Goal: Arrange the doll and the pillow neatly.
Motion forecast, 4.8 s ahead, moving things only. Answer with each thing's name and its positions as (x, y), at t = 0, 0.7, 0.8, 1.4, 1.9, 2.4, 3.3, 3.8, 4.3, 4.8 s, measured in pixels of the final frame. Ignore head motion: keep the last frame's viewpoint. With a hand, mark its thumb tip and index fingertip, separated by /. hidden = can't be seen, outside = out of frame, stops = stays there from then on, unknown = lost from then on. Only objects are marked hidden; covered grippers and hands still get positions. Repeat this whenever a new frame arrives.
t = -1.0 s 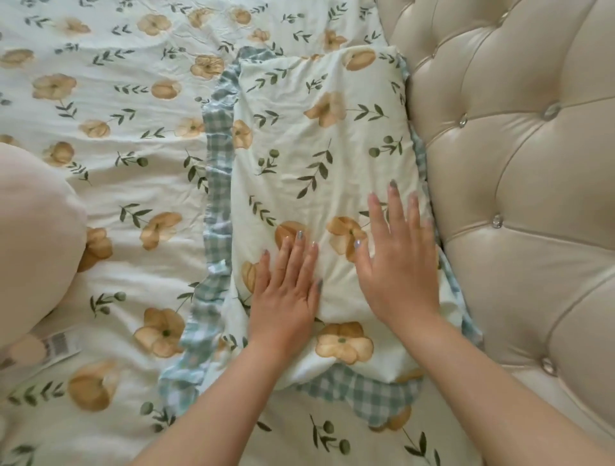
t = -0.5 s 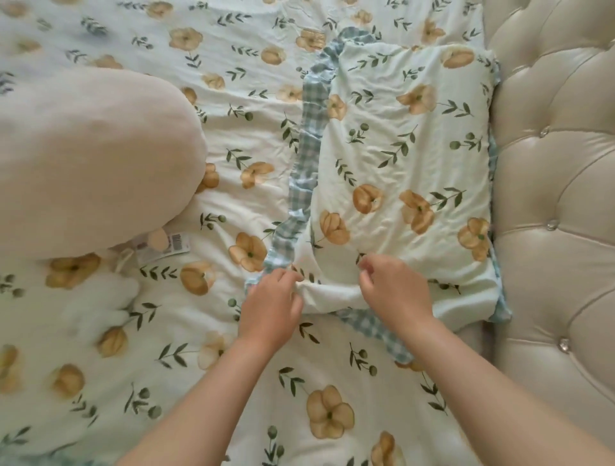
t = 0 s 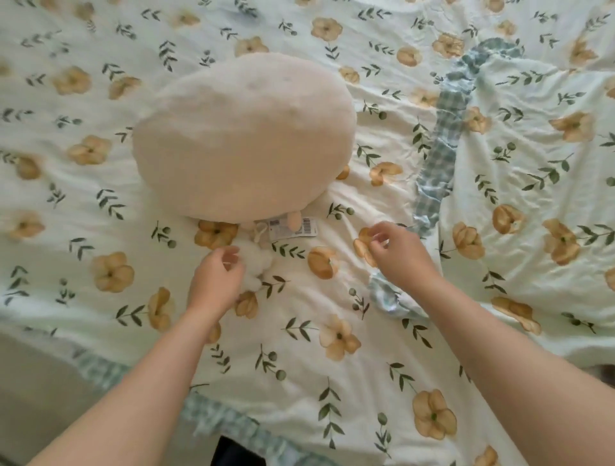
round pink pig plush: (245, 136) (280, 140) (280, 136) (294, 156) (297, 160) (318, 195) (316, 224) (476, 354) (558, 402) (586, 415)
left hand: (238, 258)/(236, 247) (176, 149)/(178, 150) (156, 120)/(170, 137) (196, 107)/(181, 113) (197, 163)/(207, 152) (307, 249)/(332, 266) (278, 158)/(293, 125) (457, 318)/(479, 280) outside (398, 346)/(411, 337)
right hand: (372, 237)/(366, 230) (321, 140)/(331, 146) (329, 108)/(334, 126) (349, 172)/(383, 152) (320, 167)/(321, 195) (343, 124)/(359, 115) (372, 276)/(370, 288) outside outside outside

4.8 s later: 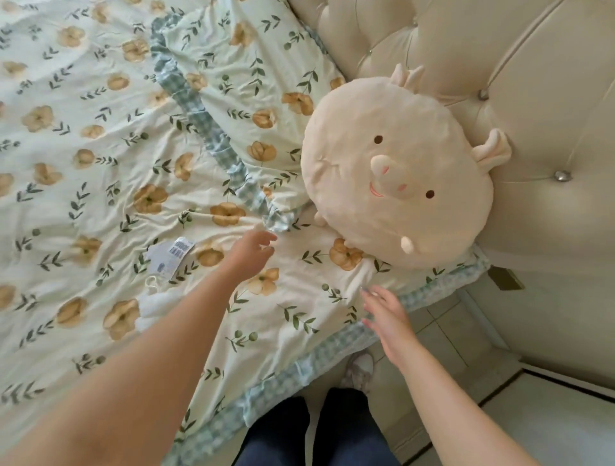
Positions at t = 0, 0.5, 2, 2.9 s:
small white plush doll with blue bib: (157, 309) (155, 317) (234, 269) (347, 248)
left hand: (271, 247)/(276, 236) (159, 339)/(165, 319) (207, 278)/(207, 261) (323, 250)/(337, 227)
right hand: (359, 290)/(367, 286) (221, 330)/(224, 321) (227, 284)/(231, 265) (350, 258)/(367, 241)

